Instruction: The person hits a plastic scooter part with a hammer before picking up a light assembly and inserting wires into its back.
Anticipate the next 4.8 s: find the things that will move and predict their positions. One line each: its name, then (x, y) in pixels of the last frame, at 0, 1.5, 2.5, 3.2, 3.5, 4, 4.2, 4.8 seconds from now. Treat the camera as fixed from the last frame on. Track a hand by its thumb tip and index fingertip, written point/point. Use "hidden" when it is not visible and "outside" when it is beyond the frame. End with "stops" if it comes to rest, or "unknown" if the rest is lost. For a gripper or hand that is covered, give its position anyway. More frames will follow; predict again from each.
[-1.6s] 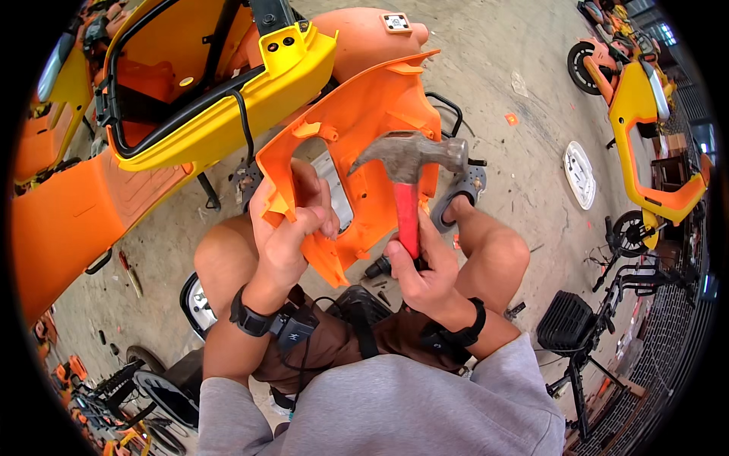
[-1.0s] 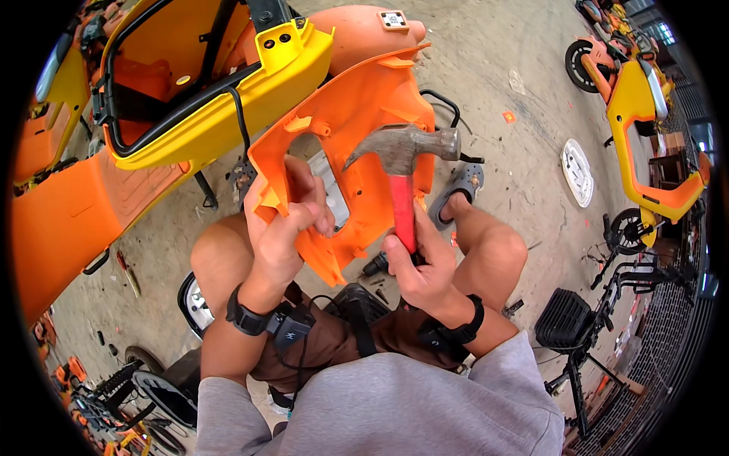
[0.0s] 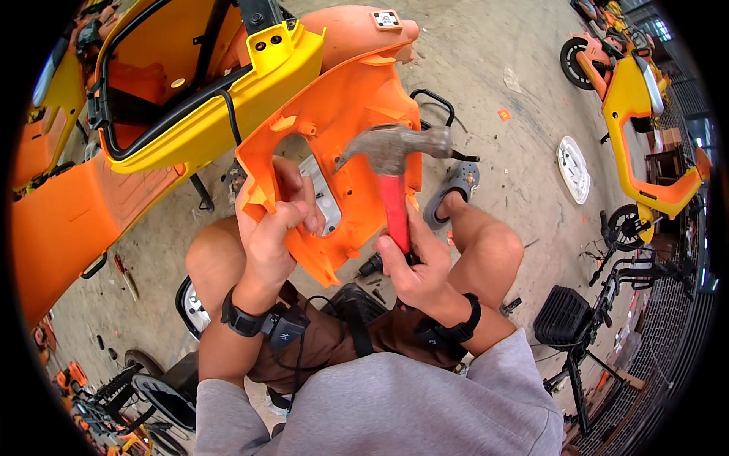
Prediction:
orange plastic scooter panel: (336, 148) (344, 153) (351, 154) (372, 170) (377, 170) (389, 168) (382, 166) (351, 156)
red-handled claw hammer: (392, 194) (414, 192) (436, 194) (475, 192) (477, 197) (445, 202) (445, 200) (445, 208)
left hand: (295, 207)/(294, 182) (312, 220)/(309, 193) (316, 219)/(304, 205) (328, 229)/(319, 210) (334, 229)/(327, 208) (352, 232)/(342, 211) (352, 229)/(341, 211) (310, 206)/(314, 189)
right hand: (380, 242)/(395, 199) (391, 236)/(407, 195) (408, 230)/(426, 188) (439, 219)/(459, 180) (439, 222)/(462, 184) (403, 225)/(431, 187) (406, 222)/(432, 182) (420, 221)/(433, 179)

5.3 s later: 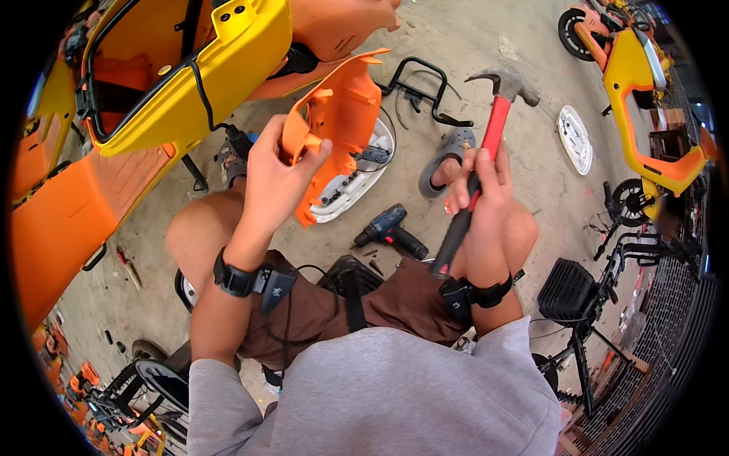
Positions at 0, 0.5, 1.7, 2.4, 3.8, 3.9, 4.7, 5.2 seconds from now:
orange plastic scooter panel: (333, 123) (305, 163) (381, 141) (565, 187) (499, 235) stops
red-handled claw hammer: (487, 148) (589, 239) hidden (485, 267) stops
tail light assembly with cable: (371, 155) (371, 155) (371, 155) (371, 155) (371, 155) (371, 155) (371, 125) (299, 114)
left hand: (327, 146)/(312, 136) (293, 173)/(283, 162) (282, 159)/(303, 132) (303, 188)/(317, 185) (269, 124)/(286, 127) (251, 124)/(269, 129) (245, 130)/(262, 144) (318, 126)/(311, 110)
right hand: (487, 153)/(483, 131) (584, 232)/(589, 223) (495, 243)/(486, 213) (554, 215)/(554, 212) (373, 153)/(370, 152) (364, 162)/(365, 160) (368, 130)/(379, 126) (314, 162)/(324, 112)

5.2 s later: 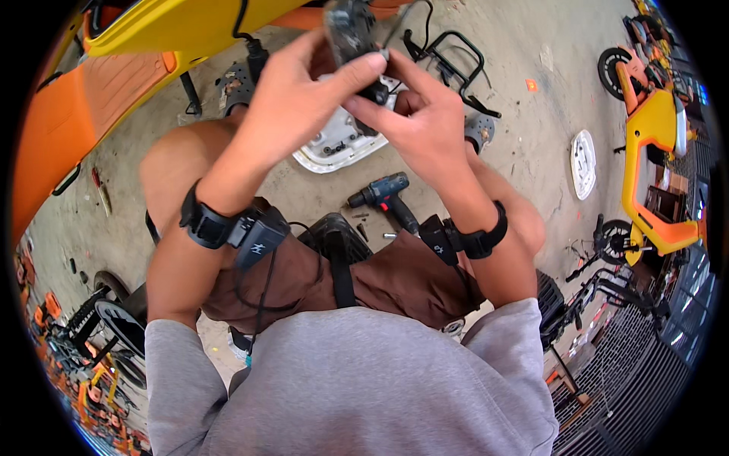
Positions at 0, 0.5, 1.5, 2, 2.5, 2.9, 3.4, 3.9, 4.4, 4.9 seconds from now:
tail light assembly with cable: (355, 46) (330, 59) (188, 93) (205, 85) (228, 74) (253, 64) (370, 89) (373, 98) (388, 94) (390, 100)
thin metal screwdriver bit: hidden hidden hidden (390, 257) (394, 245) (402, 226) (430, 151) hidden hidden hidden
left hand: (380, 66)/(366, 46) (344, 28)/(333, 14) (145, 62)/(211, 22) unknown
right hand: (354, 106)/(378, 53) (382, 91)/(386, 68) (530, 256)/(523, 250) (393, 267)/(396, 267) (384, 260)/(388, 261) (527, 261)/(527, 249) (490, 112)/(460, 112) (447, 97)/(433, 77) (417, 100)/(430, 79) (431, 106)/(443, 95)

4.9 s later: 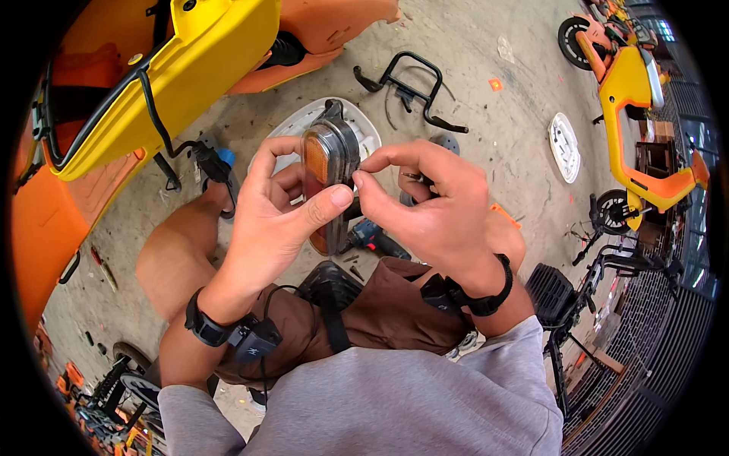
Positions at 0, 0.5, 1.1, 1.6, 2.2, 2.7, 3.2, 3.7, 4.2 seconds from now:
tail light assembly with cable: (330, 177) (341, 180) (328, 177) (341, 181) (346, 187) (345, 193) (336, 196) (345, 201) (348, 204)
left hand: (342, 190)/(314, 149) (351, 203)/(323, 156) (338, 197)/(309, 140) (351, 211)/(320, 151) (352, 200)/(328, 158) (349, 195)/(330, 160) (341, 193)/(324, 159) (356, 205)/(336, 171) (355, 208)/(339, 175)
right hand: (366, 180)/(376, 165) (375, 196)/(386, 180) (371, 193)/(384, 174) (379, 197)/(393, 187) (382, 194)/(398, 184) (394, 186)/(411, 176) (376, 191)/(386, 174) (384, 199)/(400, 190) (385, 206)/(401, 196)

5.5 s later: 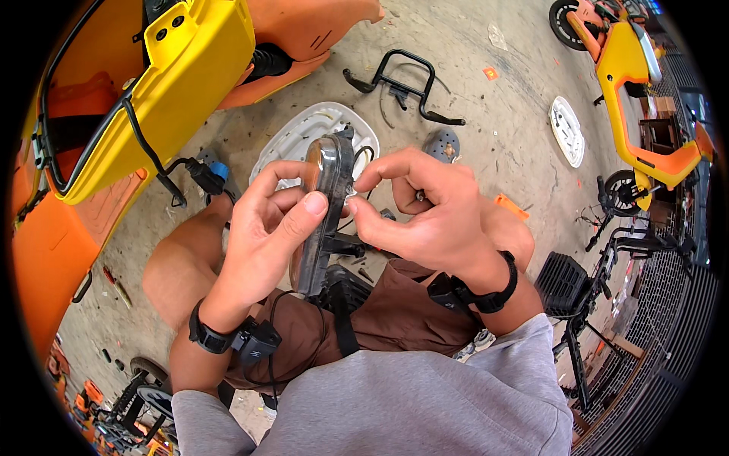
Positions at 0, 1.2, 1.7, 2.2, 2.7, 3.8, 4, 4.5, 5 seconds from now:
left hand: (319, 195)/(320, 174) (338, 212)/(320, 178) (341, 211)/(316, 172) (348, 220)/(317, 176) (346, 216)/(325, 182) (333, 207)/(306, 167) (334, 210)/(305, 168) (342, 217)/(309, 173) (348, 226)/(319, 178)
right hand: (361, 205)/(370, 185) (367, 212)/(381, 195) (366, 201)/(380, 183) (370, 205)/(382, 191) (371, 208)/(384, 196) (362, 202)/(373, 183) (364, 203)/(377, 189) (367, 204)/(374, 190) (379, 211)/(385, 198)

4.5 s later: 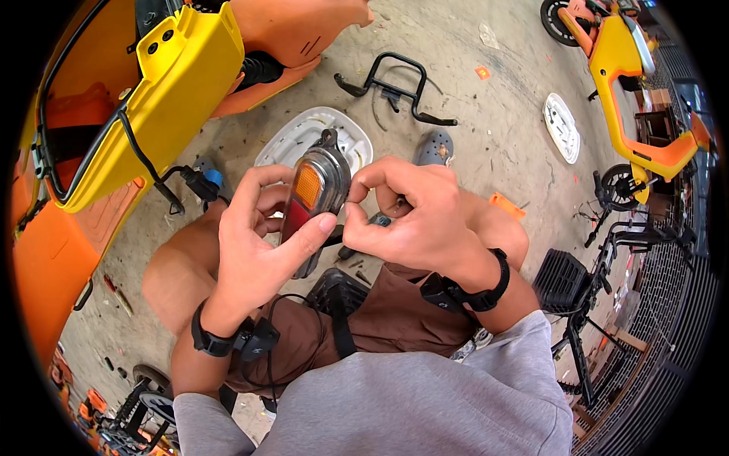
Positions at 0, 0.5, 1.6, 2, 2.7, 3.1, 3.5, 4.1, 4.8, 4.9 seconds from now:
tail light assembly with cable: (314, 205) (324, 210) (311, 206) (317, 208) (303, 211) (298, 209) (315, 200) (292, 190) (304, 219) (298, 217)
left hand: (331, 220)/(299, 178) (337, 228)/(308, 183) (323, 213)/(296, 176) (331, 220)/(301, 180) (310, 208)/(293, 178) (304, 200)/(293, 170) (323, 209)/(299, 173) (305, 189)/(278, 150) (295, 187)/(313, 155) (300, 191)/(315, 162)
right hand: (355, 206)/(361, 193) (367, 213)/(372, 200) (351, 210)/(362, 191) (356, 212)/(364, 199) (370, 223)/(379, 210) (357, 202)/(359, 187) (350, 196)/(354, 178) (359, 185)/(368, 167) (332, 190)/(322, 167) (325, 192)/(312, 166)

